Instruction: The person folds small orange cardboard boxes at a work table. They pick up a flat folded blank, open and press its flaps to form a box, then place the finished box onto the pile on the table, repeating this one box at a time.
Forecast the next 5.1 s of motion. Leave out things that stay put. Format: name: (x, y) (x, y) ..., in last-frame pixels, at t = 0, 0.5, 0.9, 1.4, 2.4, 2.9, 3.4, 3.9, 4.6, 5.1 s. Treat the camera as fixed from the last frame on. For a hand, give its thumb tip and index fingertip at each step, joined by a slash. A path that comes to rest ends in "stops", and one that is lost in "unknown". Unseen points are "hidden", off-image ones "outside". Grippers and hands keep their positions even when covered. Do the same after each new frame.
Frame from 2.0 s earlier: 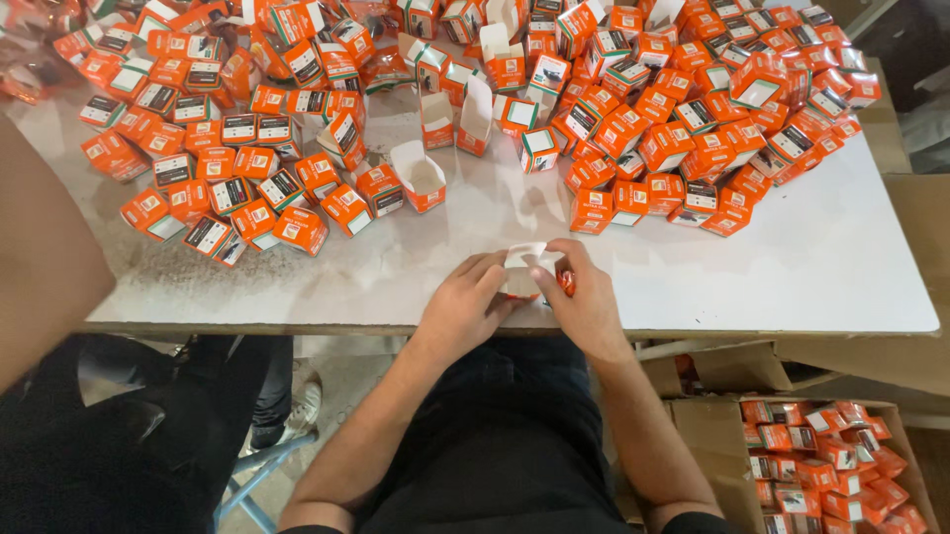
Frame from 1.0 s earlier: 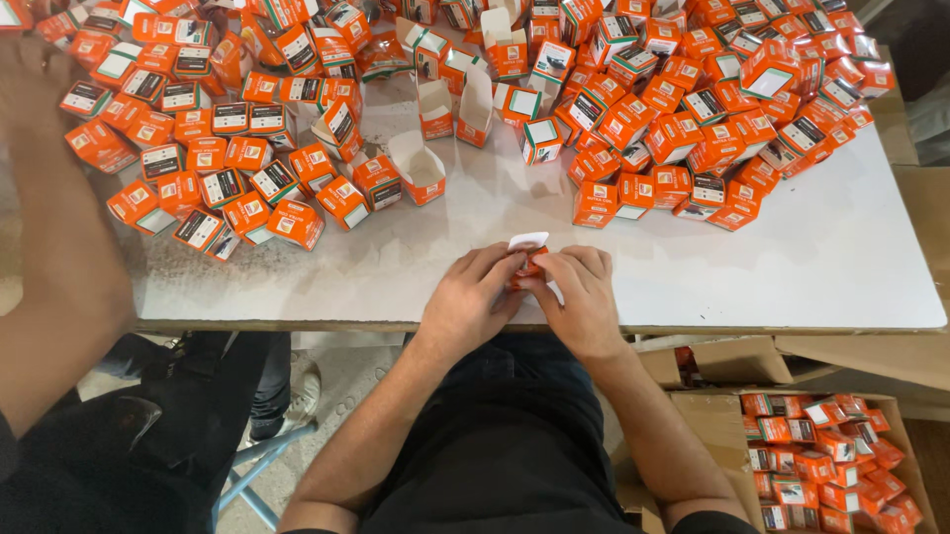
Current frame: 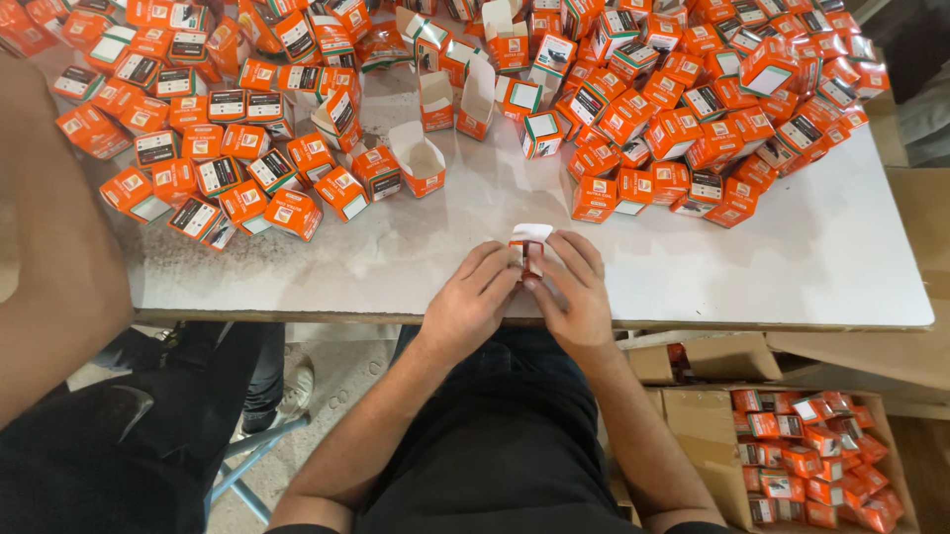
small orange cardboard box: (528, 257) (528, 268) (525, 263) (573, 234) (644, 149) stops
small orange cardboard box: (420, 165) (420, 165) (420, 165) (420, 165) (420, 165) (425, 158) (525, 267) (522, 274) (521, 263) (517, 263)
orange plastic-wrapped part: hidden hidden hidden hidden (514, 220) (538, 257) (558, 275) (564, 275) (572, 274) (525, 262)
left hand: (515, 287)/(519, 266) (511, 285)/(506, 265) (508, 291)/(514, 273) (473, 216)/(470, 185) (499, 207)/(496, 180) (438, 194)/(424, 174) (518, 296)/(514, 255) (498, 295)/(488, 285) (521, 285)/(509, 242) (517, 290)/(522, 235)
right hand: (532, 279)/(541, 253) (528, 289)/(527, 254) (526, 287)/(523, 263) (579, 250)/(584, 229) (497, 289)/(522, 227) (507, 288)/(499, 270) (535, 266)/(556, 237) (546, 262)/(557, 265) (558, 290)/(590, 250) (535, 286)/(517, 255)

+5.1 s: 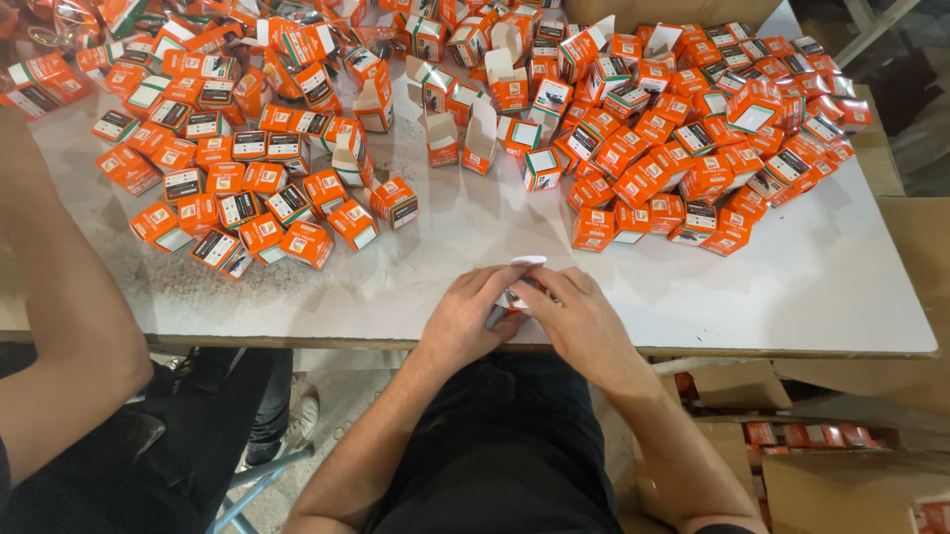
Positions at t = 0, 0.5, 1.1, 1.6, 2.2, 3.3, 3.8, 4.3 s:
small orange cardboard box: (518, 291) (524, 291) (525, 289) (520, 282) (526, 290) (527, 293) (668, 199) (665, 194)
left hand: (519, 317)/(523, 264) (520, 316)/(523, 276) (516, 317)/(522, 291) (516, 313)/(510, 296) (516, 314)/(507, 297) (516, 322)/(514, 311) (521, 326)/(520, 299) (355, 53)/(348, 44)
right hand: (537, 314)/(519, 283) (534, 289)/(541, 274) (530, 308)/(535, 273) (531, 304)/(538, 274) (534, 302)/(537, 276) (532, 323)/(524, 299) (659, 232)/(668, 206) (656, 272)/(660, 254)

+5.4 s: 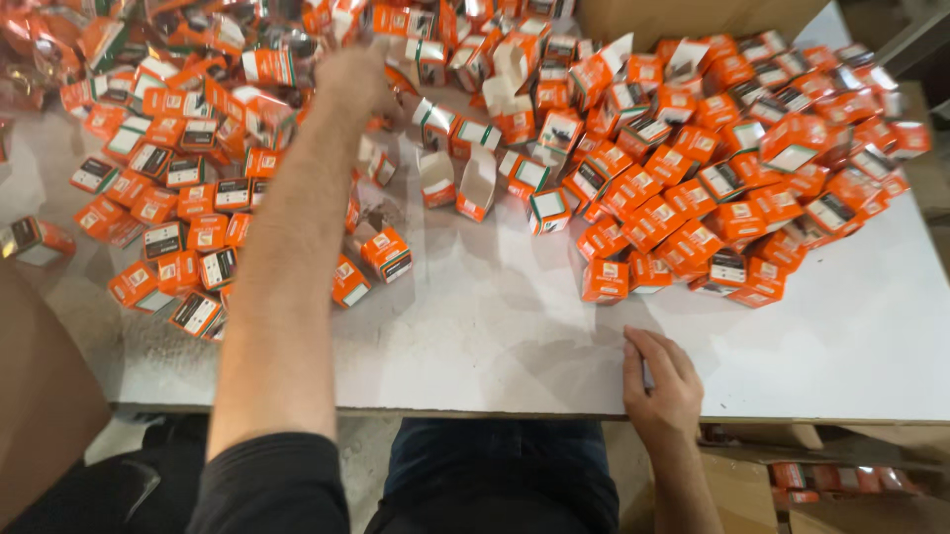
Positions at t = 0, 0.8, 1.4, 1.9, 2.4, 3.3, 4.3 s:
small orange cardboard box: hidden (531, 422) (519, 362) (518, 368) (524, 379) (524, 361) (529, 359)
orange plastic-wrapped part: hidden (582, 392) (582, 378) (563, 383) (566, 387) (568, 370) (536, 361)
left hand: (400, 111)/(385, 59) (576, 377)/(588, 355) (525, 371)/(529, 330) (496, 389)/(517, 368) (521, 408)/(532, 382) (521, 394)/(510, 367) (525, 391)/(519, 349)
right hand: (633, 344)/(633, 330) (554, 382)/(589, 334) (554, 361)/(561, 367) (537, 383)/(547, 340) (540, 389)/(550, 344) (549, 353)/(563, 366) (535, 378)/(542, 349)

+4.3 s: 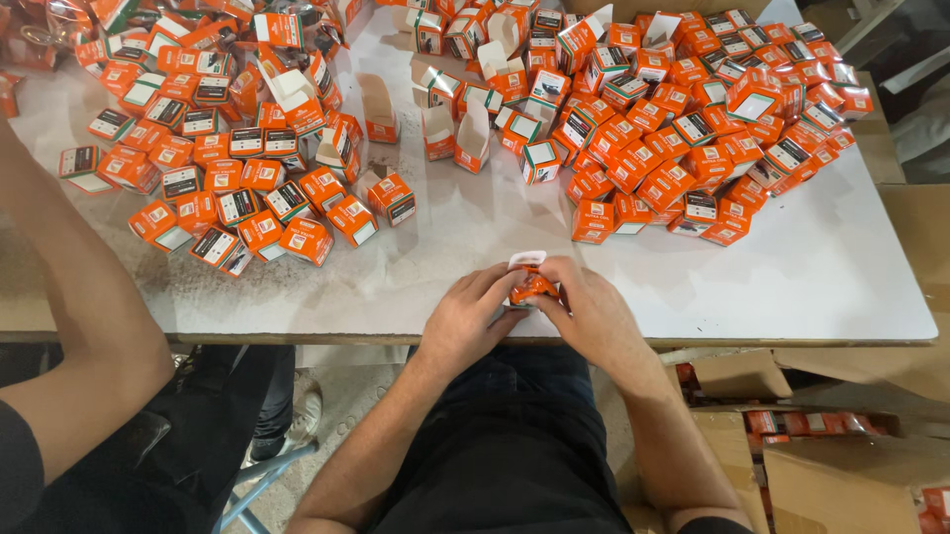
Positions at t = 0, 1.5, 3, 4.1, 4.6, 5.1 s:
small orange cardboard box: (527, 282) (525, 280) (569, 307) (750, 251) stops
bunch of plastic-wrapped parts: hidden hidden hidden (295, 10) (288, 16) (348, 19)
left hand: (523, 313)/(518, 270) (515, 314)/(516, 290) (517, 321)/(516, 297) outside outside (413, 70)/(390, 45)
right hand: (532, 300)/(538, 273) (529, 304)/(533, 278) (564, 325)/(558, 305) (689, 292)/(692, 285) unknown

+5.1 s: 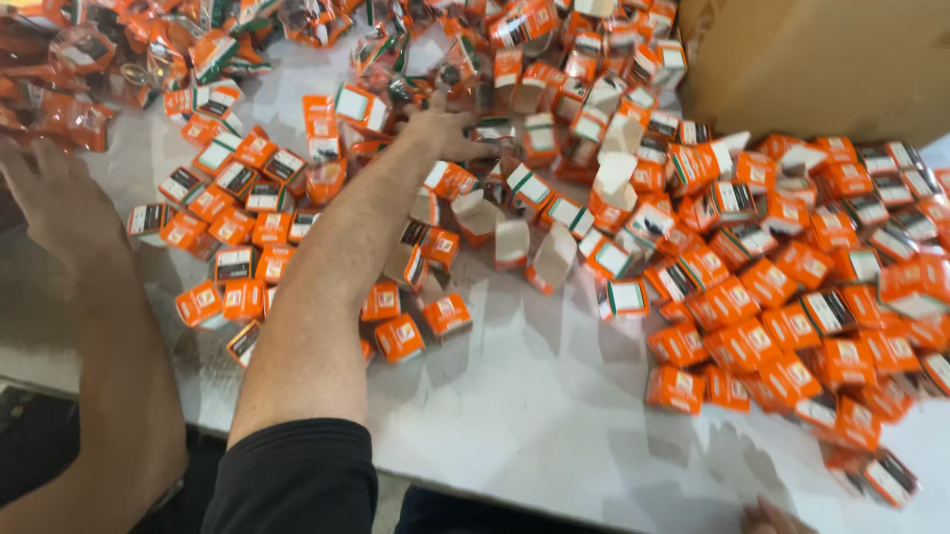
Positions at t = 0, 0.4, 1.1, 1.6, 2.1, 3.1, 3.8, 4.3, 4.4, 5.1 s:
small orange cardboard box: (445, 314) (445, 314) (445, 314) (475, 384) (545, 431) (563, 427) (567, 420) (564, 428) (563, 428) (567, 438)
orange plastic-wrapped part: hidden hidden (628, 524) (603, 465) (630, 485) (624, 489) (602, 487) (599, 500) (614, 518) (567, 493)
bunch of plastic-wrapped parts: (438, 96) (479, 156) (453, 265) stops
left hand: (496, 157)/(477, 120) (520, 218)/(523, 194) (629, 487)/(620, 474) (492, 442)/(485, 409) (546, 524)/(571, 502) (532, 497)/(532, 489) (550, 486)/(557, 443) (551, 486)/(561, 444) (550, 487)/(561, 444) (542, 497)/(564, 463)
right hand: (777, 513)/(772, 498) (762, 503)/(759, 491) (599, 518)/(664, 479) (588, 479)/(598, 439) (638, 469)/(630, 449) (601, 460)/(603, 443) (576, 475)/(604, 436) (584, 499)/(617, 470) (595, 504)/(631, 493) (554, 509)/(570, 477)

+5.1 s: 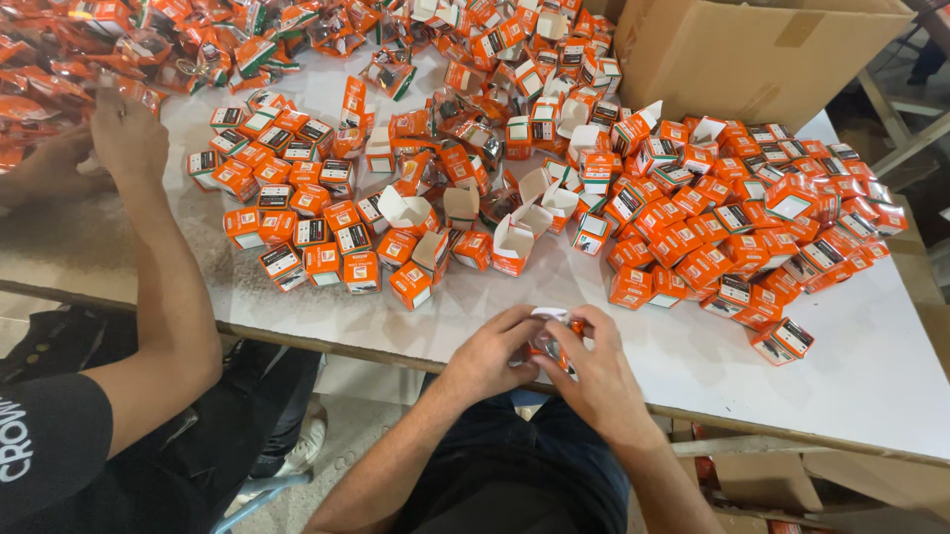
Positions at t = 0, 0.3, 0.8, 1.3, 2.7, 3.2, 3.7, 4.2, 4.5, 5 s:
small orange cardboard box: (549, 337) (547, 338) (545, 335) (547, 337) (546, 337) (549, 340) (548, 345) (546, 339) (566, 336) (621, 312)
left hand: (532, 366)/(548, 327) (532, 365)/(548, 321) (535, 366)/(545, 325) (535, 363)/(541, 330) (539, 365)/(536, 344) (535, 363)/(528, 334) (539, 368)/(538, 332) (534, 363)/(536, 349) (530, 367)/(535, 345) (529, 321)/(536, 293)
right hand: (543, 362)/(553, 326) (563, 358)/(563, 329) (554, 345)/(557, 330) (551, 348)/(554, 328) (554, 349)/(546, 332) (550, 356)/(547, 328) (548, 353)/(554, 337) (551, 365)/(551, 344) (569, 352)/(580, 324) (614, 343)/(616, 327)

